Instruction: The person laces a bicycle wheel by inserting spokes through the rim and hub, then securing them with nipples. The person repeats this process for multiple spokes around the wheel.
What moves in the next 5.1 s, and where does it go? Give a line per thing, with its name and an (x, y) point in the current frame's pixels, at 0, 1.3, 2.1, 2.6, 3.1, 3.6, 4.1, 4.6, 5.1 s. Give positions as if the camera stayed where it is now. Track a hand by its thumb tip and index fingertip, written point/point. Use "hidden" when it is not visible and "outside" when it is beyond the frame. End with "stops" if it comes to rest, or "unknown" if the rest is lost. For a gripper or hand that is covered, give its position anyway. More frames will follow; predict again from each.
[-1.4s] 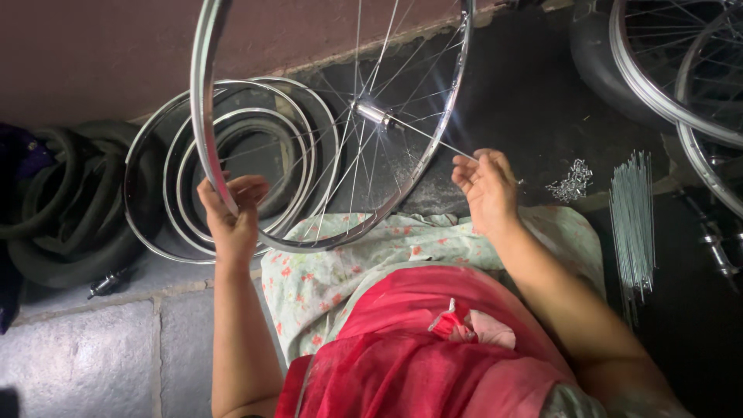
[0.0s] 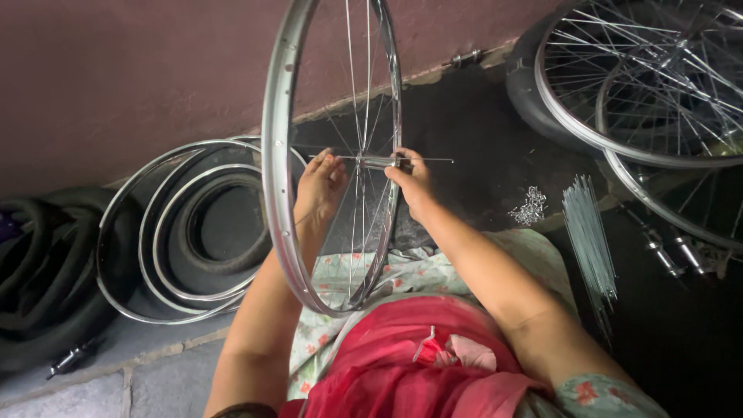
partly laced bicycle wheel: (342, 145) (344, 152) (327, 155) (329, 156) (333, 145) (341, 145) (352, 135) (402, 146) (376, 147)
thin metal spoke: (381, 158) (329, 132) (308, 151) (316, 195) (318, 193) (325, 189) (336, 174) hidden hidden
left hand: (331, 153)/(331, 147) (318, 84)/(315, 80) (266, 163)/(279, 147) (300, 241)/(285, 200) (300, 249)/(288, 217) (301, 249)/(292, 224) (322, 229)/(310, 193) (449, 197)/(435, 163) (429, 184)/(428, 178)
right hand: (386, 169)/(394, 148) (375, 167)/(385, 147) (369, 169)/(379, 147) (376, 171)/(385, 149) (555, 214)/(554, 204) (544, 195)/(550, 199) (539, 205)/(537, 202) (428, 286)/(430, 280) (448, 295)/(448, 290)

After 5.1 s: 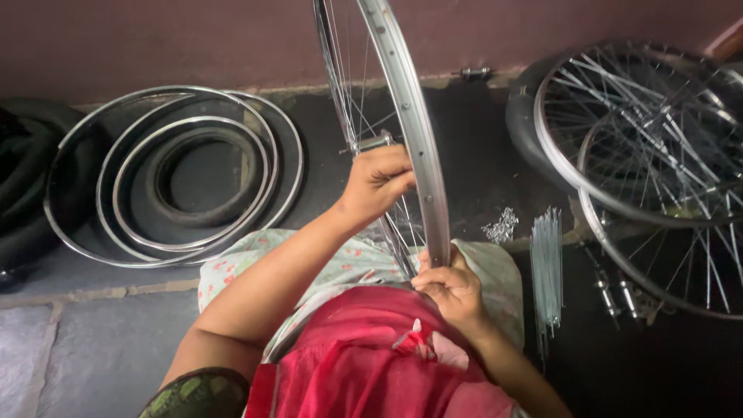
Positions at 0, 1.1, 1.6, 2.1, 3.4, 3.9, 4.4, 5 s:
small silver spoke nipple: hidden (502, 223) (455, 162) (427, 150) (433, 151) (430, 151) (429, 161) (425, 164)
left hand: (423, 176)/(423, 170) (418, 162)/(426, 160) (424, 152)/(432, 150) (425, 155)/(433, 148) (420, 152)/(432, 148) (421, 155)/(435, 148) (422, 155)/(432, 149) (421, 158)/(432, 157)
right hand: (415, 286)/(417, 281) (518, 219)/(521, 212) (463, 165)/(462, 158) (437, 158)/(434, 146) (438, 162)/(440, 149) (434, 166)/(431, 153) (448, 194)/(447, 168) (424, 256)/(458, 236)

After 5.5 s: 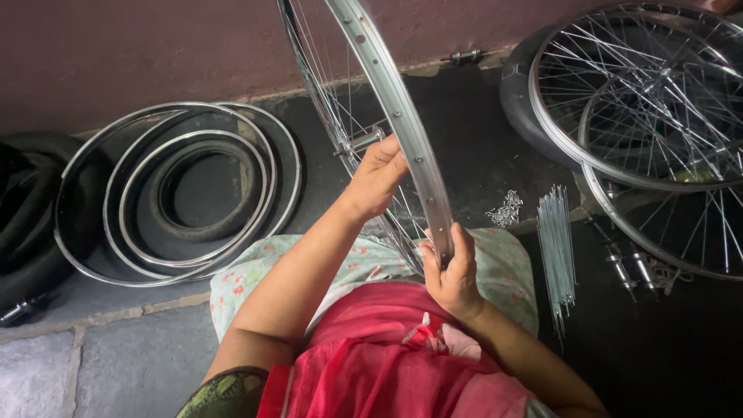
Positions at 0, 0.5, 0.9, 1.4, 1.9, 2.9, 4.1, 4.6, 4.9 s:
partly laced bicycle wheel: (369, 125) (368, 126) (369, 127) (368, 125) (366, 125) (304, 125) (289, 138) (269, 148) (302, 151)
thin metal spoke: hidden hidden hidden hidden hidden hidden hidden (588, 252) (545, 152)
left hand: (414, 153)/(429, 153) (414, 155)/(428, 160) (417, 159)/(431, 155) (412, 156)/(428, 149) (397, 128)/(405, 127) (244, 167)/(230, 92) (249, 257)/(198, 209) (244, 267)/(197, 221) (266, 262)/(239, 213)
right hand: (426, 249)/(457, 226) (426, 251)/(456, 226) (427, 252)/(456, 227) (427, 254)/(457, 230) (426, 256)/(455, 233) (414, 255)/(410, 231) (581, 285)/(582, 283) (617, 271)/(621, 269) (628, 187)/(626, 186)

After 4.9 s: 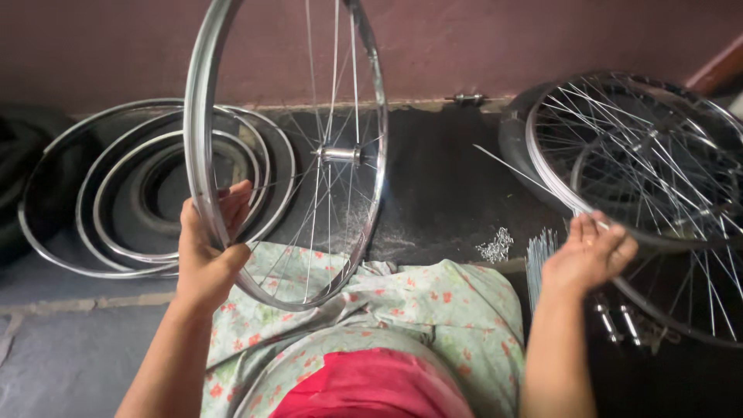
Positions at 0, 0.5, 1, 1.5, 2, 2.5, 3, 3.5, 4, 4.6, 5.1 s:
partly laced bicycle wheel: (300, 142) (325, 131) (317, 127) (319, 132) (323, 133) (327, 137) (330, 137) (332, 135) (334, 137) (332, 136) (345, 136)
thin metal spoke: (540, 186) (444, 191) (450, 162) (446, 172) (444, 170) (449, 174) (450, 173) (450, 175) (451, 174) (436, 172) (395, 165)
left hand: (241, 253)/(222, 194) (234, 245)/(226, 180) (218, 208)/(207, 150) (216, 216)/(203, 156) (220, 220)/(207, 159) (227, 220)/(213, 159) (230, 220)/(218, 160) (232, 220)/(221, 159) (236, 221)/(223, 161) (236, 221)/(223, 162) (244, 234)/(237, 174)
right hand: (620, 228)/(618, 228) (507, 192)/(500, 191) (526, 191)/(512, 181) (518, 188)/(501, 180) (516, 186)/(497, 179) (519, 187)/(499, 181) (526, 189)/(505, 183) (522, 189)/(502, 183) (525, 190)/(505, 183) (509, 186)/(493, 179) (457, 180)/(449, 181)

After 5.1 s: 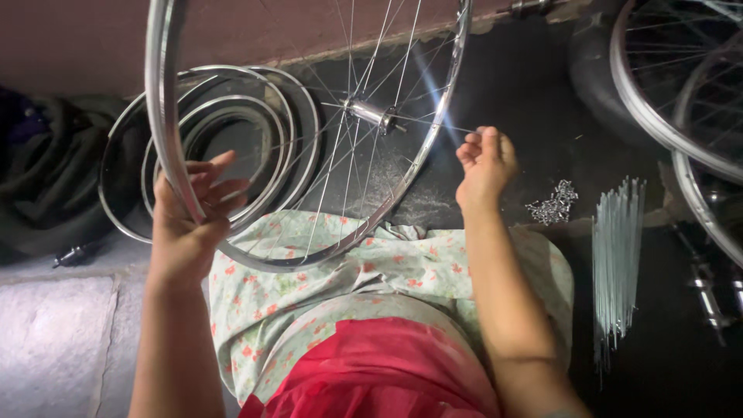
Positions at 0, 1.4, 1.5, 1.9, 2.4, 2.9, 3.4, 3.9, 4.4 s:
partly laced bicycle wheel: (325, 99) (314, 119) (331, 107) (353, 102) (339, 97) (328, 101) (338, 99) (341, 99) (309, 125)
thin metal spoke: (412, 118) (341, 105) (342, 103) (339, 107) (293, 98) (283, 86) (278, 70) (278, 121) (272, 168)
left hand: (225, 225)/(201, 164) (263, 251)/(237, 197) (206, 228)/(234, 181) (302, 99)/(310, 97) (239, 70)/(241, 66) (240, 25)/(208, 51) (249, 27)/(267, 22) (223, 123)/(243, 109) (234, 232)/(250, 185)
right hand: (492, 129)/(483, 132) (416, 136)/(421, 126) (414, 133)/(417, 124) (412, 136)/(414, 128) (403, 132)/(405, 123) (407, 135)/(405, 129) (407, 136)/(406, 129) (407, 135)/(406, 131) (357, 152)/(353, 124)

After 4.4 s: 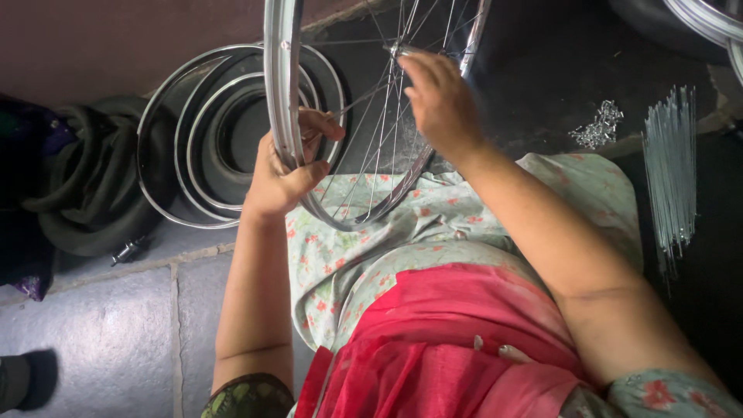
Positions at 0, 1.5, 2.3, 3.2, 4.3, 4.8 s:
partly laced bicycle wheel: (385, 52) (386, 36) (388, 22) (425, 52) (407, 65) (406, 68)
thin metal spoke: (352, 104) (360, 100) (347, 64) hidden hidden hidden
small silver spoke nipple: hidden hidden hidden hidden (511, 192) (492, 122)
left hand: (323, 173)/(331, 125) (307, 150)/(324, 128) (300, 118)/(309, 84) (499, 115)/(481, 83) (478, 125)/(483, 121) (473, 111)/(483, 108)
right hand: (410, 91)/(407, 61) (577, 126)/(575, 113) (579, 121)/(574, 120) (458, 226)/(458, 220) (521, 196)/(518, 188) (505, 120)/(505, 113)

